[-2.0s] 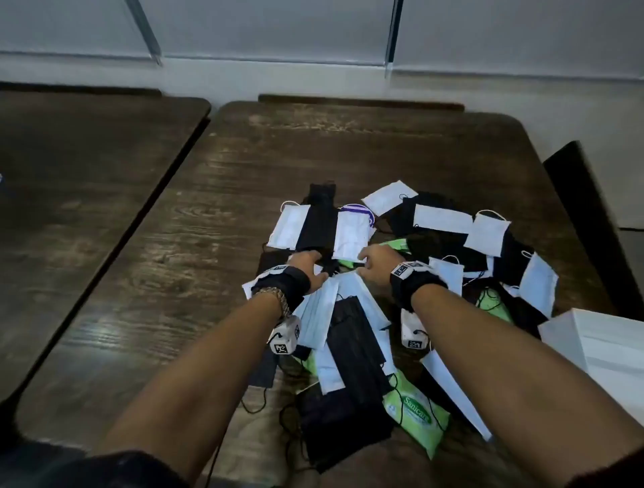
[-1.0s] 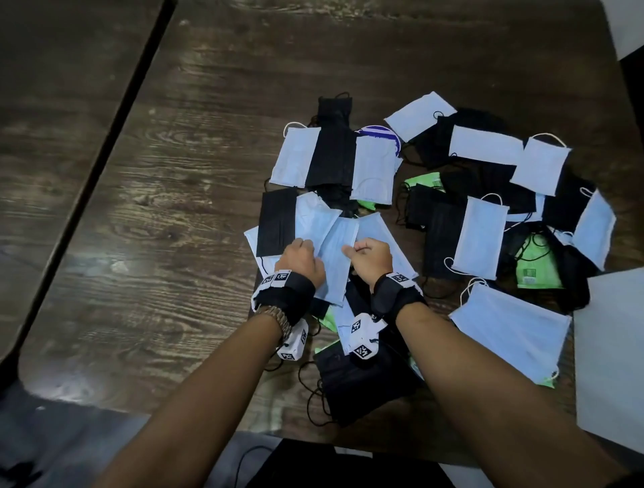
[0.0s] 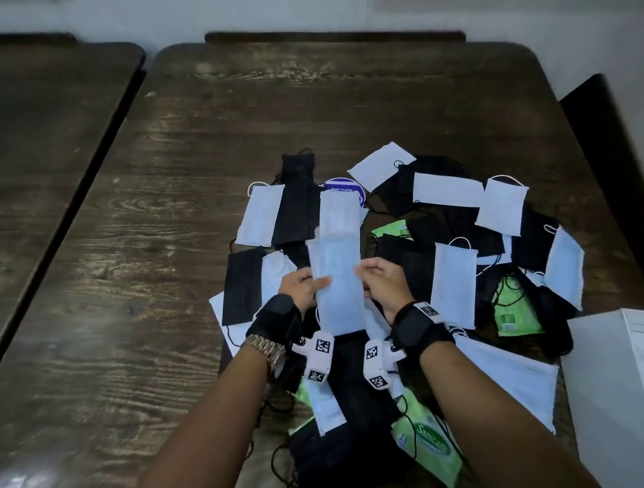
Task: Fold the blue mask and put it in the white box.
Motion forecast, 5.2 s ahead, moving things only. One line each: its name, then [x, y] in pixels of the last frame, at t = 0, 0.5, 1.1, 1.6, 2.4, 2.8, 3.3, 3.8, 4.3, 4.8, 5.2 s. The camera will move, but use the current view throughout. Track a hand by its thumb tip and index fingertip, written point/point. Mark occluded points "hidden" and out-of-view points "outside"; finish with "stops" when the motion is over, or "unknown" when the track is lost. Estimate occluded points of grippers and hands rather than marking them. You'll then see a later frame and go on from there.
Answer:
light blue face mask: [337, 284] [301, 301] [334, 260] [391, 295] [624, 388] outside outside outside outside outside outside
bunch of light blue face masks: [511, 380] [511, 380] [511, 380] [511, 380] [511, 380] [511, 380] [511, 380] [511, 380] [511, 380] [511, 380] [511, 400]
left hand: [330, 280]/[329, 280] [291, 293]/[301, 281] [335, 259]/[332, 262] [384, 287]/[355, 261] [571, 370]/[563, 323] outside outside outside/[637, 468] outside/[636, 483] outside [482, 374]/[467, 353]
right hand: [356, 270]/[356, 269] [351, 239]/[356, 246] [336, 305]/[345, 303] [390, 306]/[395, 299] outside outside outside outside outside outside [548, 405]/[557, 397]

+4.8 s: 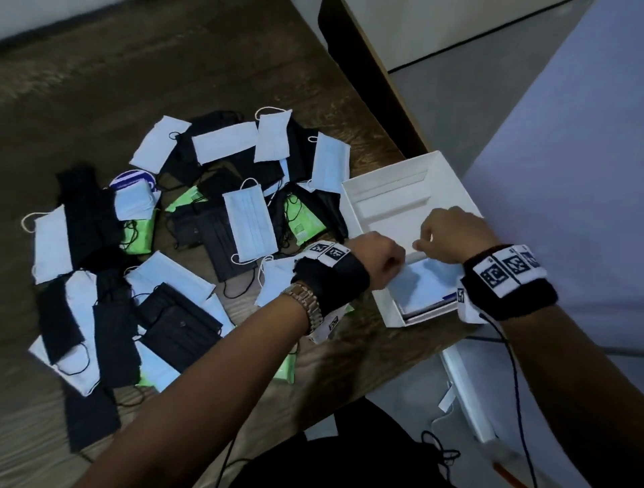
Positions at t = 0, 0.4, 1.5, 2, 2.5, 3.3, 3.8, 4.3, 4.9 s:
bunch of light blue face masks: [278, 280] [293, 292] [291, 278] [301, 283] [282, 277] [431, 269] [430, 279] [418, 278] [404, 265]
left hand: [393, 269]/[394, 272] [270, 284]/[260, 274] [264, 287]/[253, 272] [286, 282]/[292, 250] [259, 270]/[260, 270] [387, 262]/[398, 265] [390, 296]/[393, 283] [408, 315]/[390, 303] [371, 227]/[372, 231]
right hand: [412, 241]/[425, 238] [300, 282]/[306, 273] [305, 275]/[307, 260] [319, 262]/[315, 260] [310, 276]/[313, 269] [463, 236]/[459, 237] [462, 265]/[451, 255] [443, 302]/[430, 287] [403, 245]/[405, 249]

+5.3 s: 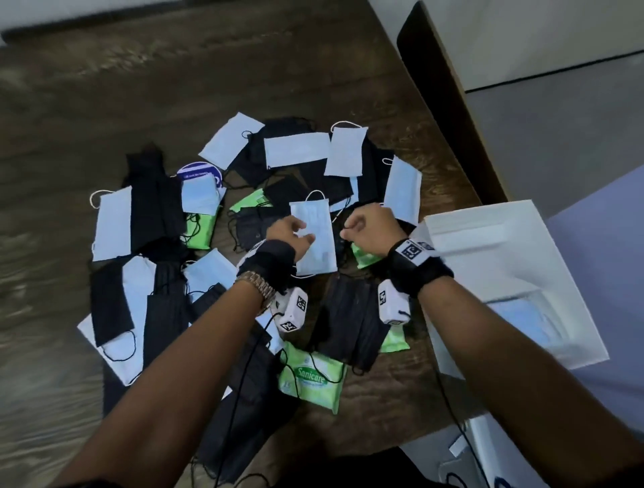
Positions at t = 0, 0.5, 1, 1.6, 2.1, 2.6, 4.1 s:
blue face mask with white loops: [314, 236] [313, 236] [454, 260] [524, 327] [509, 328] [493, 333] [504, 332]
left hand: [313, 235]/[305, 230] [309, 244]/[307, 245] [418, 234]/[420, 207] [477, 309]/[484, 312] [473, 339]/[472, 329] [481, 323]/[482, 308] [370, 191]/[359, 188]
right hand: [344, 234]/[354, 236] [326, 241]/[328, 237] [461, 240]/[456, 231] [559, 316]/[553, 292] [544, 319]/[539, 294] [532, 354]/[525, 353] [409, 192]/[421, 184]

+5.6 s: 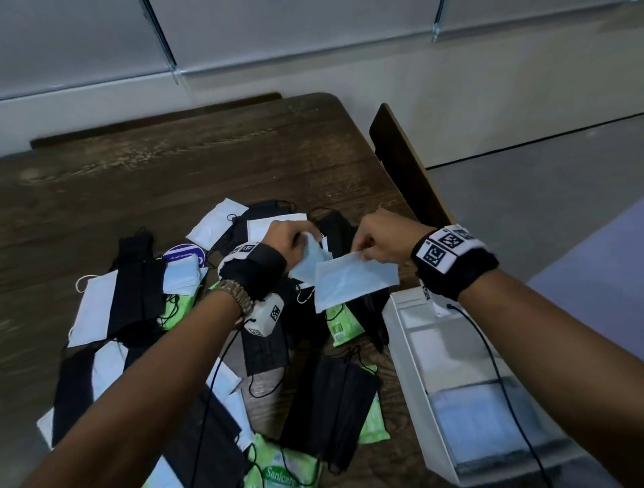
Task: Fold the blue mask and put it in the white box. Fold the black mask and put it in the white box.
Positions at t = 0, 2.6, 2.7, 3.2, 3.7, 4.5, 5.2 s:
light blue face mask: [352, 280] [491, 442] [480, 429] stops
left hand: [301, 239]/[319, 239] [490, 436]/[494, 419] [486, 431]/[485, 421] [315, 413]/[309, 411] [179, 460]/[165, 460] [163, 427]/[149, 432] [171, 431]/[158, 434]
right hand: [361, 257]/[356, 259] [502, 436]/[499, 413] [506, 430]/[508, 415] [344, 378]/[368, 386] [220, 442]/[228, 431] [200, 423]/[215, 405] [192, 429]/[201, 417]

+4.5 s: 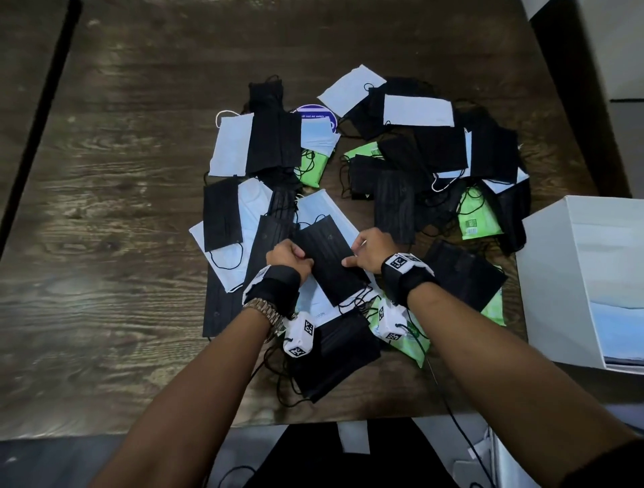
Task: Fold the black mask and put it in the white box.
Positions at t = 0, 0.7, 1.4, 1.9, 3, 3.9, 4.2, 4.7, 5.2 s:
black face mask: [331, 260] [330, 261] [381, 268] [397, 276] [360, 269] [586, 233] outside [625, 254] [599, 264]
black face mask: [337, 354] [337, 354] [343, 350] [344, 320] hidden hidden hidden hidden hidden
left hand: [310, 259]/[303, 257] [318, 263]/[311, 261] [335, 345]/[336, 318] [344, 306]/[341, 302] [340, 272]/[337, 257] [562, 215]/[563, 187] [614, 238]/[630, 236] unknown
right hand: [340, 265]/[354, 255] [334, 267]/[343, 261] [390, 277]/[384, 266] [406, 289]/[399, 273] [367, 283]/[370, 265] [626, 256]/[637, 252] outside unknown

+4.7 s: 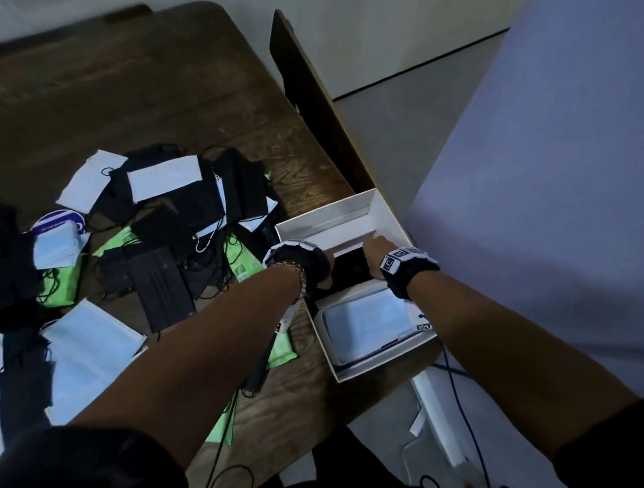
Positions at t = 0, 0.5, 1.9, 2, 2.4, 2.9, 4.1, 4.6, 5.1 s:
black face mask: [343, 254] [344, 263] [330, 274] [330, 274] [330, 274] [330, 274] hidden hidden hidden
bunch of black face masks: [260, 367] [260, 367] [239, 348] [239, 347] [238, 345] [220, 335] [243, 292] [342, 264] [346, 266]

